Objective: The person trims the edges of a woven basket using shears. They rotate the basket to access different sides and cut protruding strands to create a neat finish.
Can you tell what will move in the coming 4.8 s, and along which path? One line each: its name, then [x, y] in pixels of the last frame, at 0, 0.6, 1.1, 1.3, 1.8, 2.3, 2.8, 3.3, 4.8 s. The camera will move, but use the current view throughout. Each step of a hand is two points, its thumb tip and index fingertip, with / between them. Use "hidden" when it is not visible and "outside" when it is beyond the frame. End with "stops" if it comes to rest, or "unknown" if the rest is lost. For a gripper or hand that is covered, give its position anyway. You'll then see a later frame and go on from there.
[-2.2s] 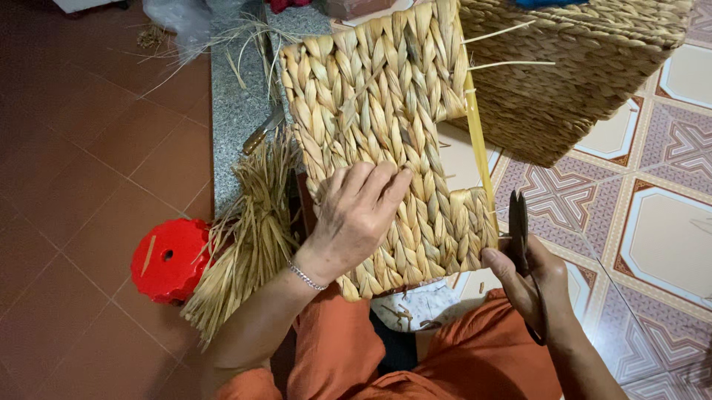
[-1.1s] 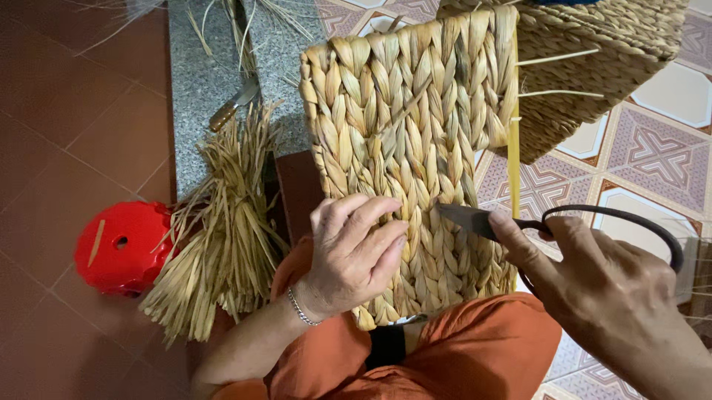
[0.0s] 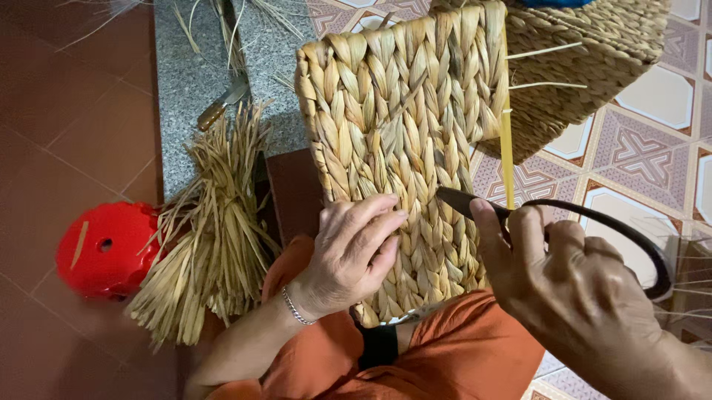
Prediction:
woven water hyacinth basket with yellow rim: [406, 164] [403, 165] [388, 147] [381, 151] [374, 150] [374, 151] [371, 150] [367, 156] [374, 156]
black metal shears: [510, 217] [494, 224] [524, 249] [505, 242] [492, 252] [476, 238] [472, 220] [472, 219] [486, 198]
left hand: [397, 237]/[401, 209] [381, 233]/[360, 184] [356, 207]/[333, 156] [344, 216]/[323, 167] [336, 210]/[345, 192] [425, 213]/[427, 193] [411, 205]/[413, 183] [401, 202]/[405, 184] [409, 205]/[412, 194]
right hand: [531, 233]/[499, 196] [512, 235]/[477, 204] [500, 266]/[509, 215] [491, 257]/[488, 219] [469, 253]/[474, 224] [455, 241]/[457, 219] [445, 229]/[447, 205] [441, 232]/[443, 204] [487, 188]/[463, 174]

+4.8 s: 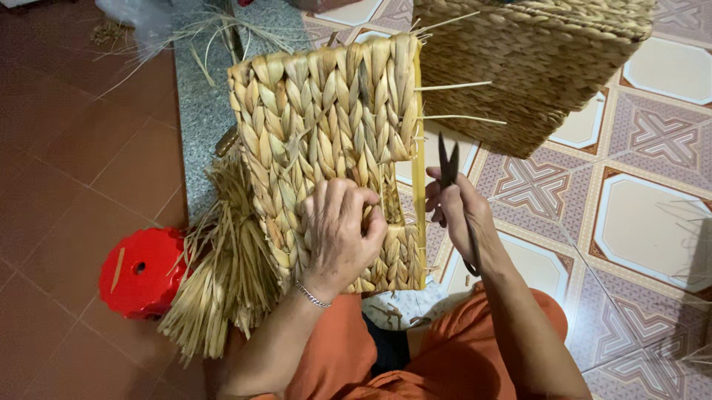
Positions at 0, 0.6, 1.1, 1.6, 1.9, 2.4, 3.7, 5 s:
black metal shears: [452, 194] [446, 172] [451, 166] [448, 156] [445, 148] [443, 147] [468, 180] [400, 115]
left hand: [374, 209]/[372, 198] [373, 212]/[369, 206] [375, 214]/[371, 209] [376, 215]/[372, 210] [375, 217]/[372, 209] [375, 215]/[371, 210] [367, 229]/[362, 223] [322, 88]/[305, 93]
right hand: [448, 184]/[429, 175] [440, 161]/[425, 158] [447, 161]/[431, 166] [444, 143]/[432, 140] [440, 137]/[431, 143] [436, 137]/[432, 142] [445, 187]/[461, 150] [397, 139]/[388, 78]

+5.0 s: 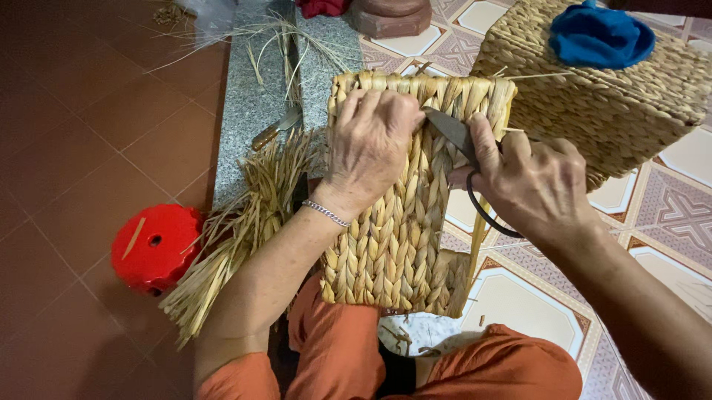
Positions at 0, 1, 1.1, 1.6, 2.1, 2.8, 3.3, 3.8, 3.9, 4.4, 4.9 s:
black metal shears: [478, 153] [495, 205] [494, 205] [504, 230] [480, 233] [485, 244] [469, 242] [460, 248] [459, 249] [484, 214] [462, 164]
left hand: [419, 113]/[404, 115] [429, 181]/[423, 178] [431, 182]/[424, 179] [415, 197]/[423, 184] [422, 205]/[413, 204] [272, 168]/[248, 131] [367, 211]/[321, 141] [362, 211]/[326, 147] [363, 212]/[327, 149] [363, 187]/[316, 139] [372, 144]/[367, 141]
right hand: [470, 175]/[476, 116] [471, 227]/[471, 178] [468, 230]/[469, 178] [482, 258]/[491, 201] [467, 252]/[464, 200] [478, 271]/[469, 231] [497, 258]/[453, 232] [476, 273]/[450, 238] [471, 274]/[445, 239] [472, 237]/[470, 188] [452, 194]/[441, 140]

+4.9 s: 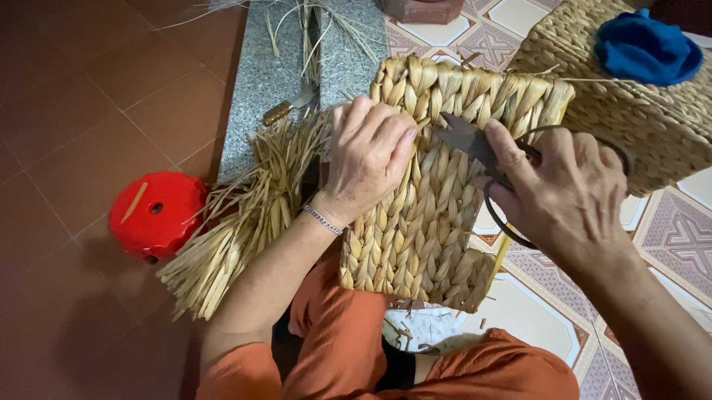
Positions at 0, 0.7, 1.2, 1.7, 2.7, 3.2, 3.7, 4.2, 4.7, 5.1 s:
woven water hyacinth basket with yellow rim: [445, 183] [449, 172] [449, 172] [444, 168] [413, 173] [419, 172] [418, 170] [416, 170] [411, 170] [408, 171]
black metal shears: [506, 159] [501, 166] [574, 202] [559, 214] [503, 297] [508, 299] [495, 286] [490, 280] [491, 281] [494, 287]
left hand: [415, 127]/[411, 124] [375, 107]/[376, 114] [351, 130]/[345, 116] [376, 120]/[361, 120] [390, 142]/[381, 115] [474, 284]/[485, 276] [475, 290]/[483, 277] [473, 289]/[484, 275] [464, 281]/[494, 265] [466, 286]/[485, 276]
right hand: [489, 189]/[489, 132] [479, 180]/[497, 123] [553, 208]/[571, 175] [553, 221]/[544, 201] [490, 294]/[491, 274] [488, 300]/[494, 275] [476, 288]/[480, 268] [467, 280]/[471, 268] [470, 277]/[474, 270] [477, 282]/[474, 273]

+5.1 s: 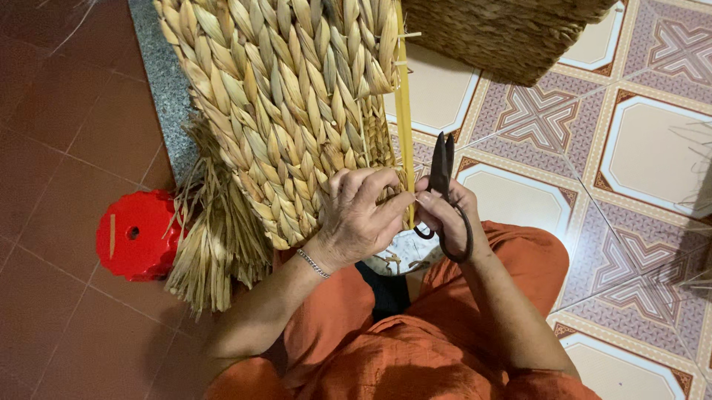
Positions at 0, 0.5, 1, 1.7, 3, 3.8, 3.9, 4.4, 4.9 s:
woven water hyacinth basket with yellow rim: [291, 113] [295, 116] [294, 122] [313, 93] [354, 102] [354, 123] [359, 126] [338, 122] [337, 125]
black metal shears: [441, 194] [440, 202] [439, 217] [453, 205] [480, 142] [478, 215] [474, 215] [458, 201] [449, 191]
left hand: [401, 210]/[413, 193] [395, 223]/[407, 200] [394, 220]/[398, 204] [397, 208]/[400, 197] [361, 20]/outside [391, 187]/[355, 135] [392, 199]/[358, 147] [380, 213]/[348, 171] [367, 207]/[334, 162]
right hand: [421, 197]/[418, 187] [416, 207]/[420, 192] [409, 228]/[418, 208] [422, 215]/[430, 200] [448, 142]/[457, 124] [456, 208]/[467, 193] [453, 205]/[463, 190] [434, 204]/[438, 189] [422, 198]/[428, 184]

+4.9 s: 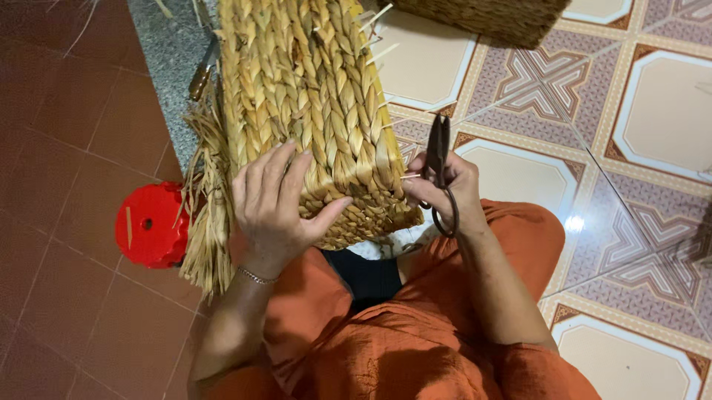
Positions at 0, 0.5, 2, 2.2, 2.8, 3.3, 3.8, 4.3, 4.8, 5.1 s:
woven water hyacinth basket with yellow rim: [311, 117] [294, 120] [301, 117] [306, 116] [338, 97] [340, 98] [329, 103] [322, 104] stops
black metal shears: [436, 173] [404, 192] [405, 209] [422, 205] [476, 169] [552, 192] [462, 171] [431, 153] [414, 147] [418, 151]
left hand: [345, 198]/[304, 157] [322, 201]/[282, 161] [366, 231]/[373, 219] [296, 212]/[277, 195] [300, 171]/[268, 139] [302, 168]/[260, 132] [376, 126]/[375, 128] [351, 109]/[351, 108] [359, 108]/[358, 103] [347, 91]/[347, 92]
right hand: [409, 183]/[415, 168] [378, 195]/[390, 180] [389, 207]/[402, 195] [394, 210]/[407, 197] [454, 168]/[462, 158] [518, 197]/[545, 154] [448, 202]/[449, 142] [415, 181]/[414, 121] [399, 172]/[403, 113] [402, 171]/[410, 118]

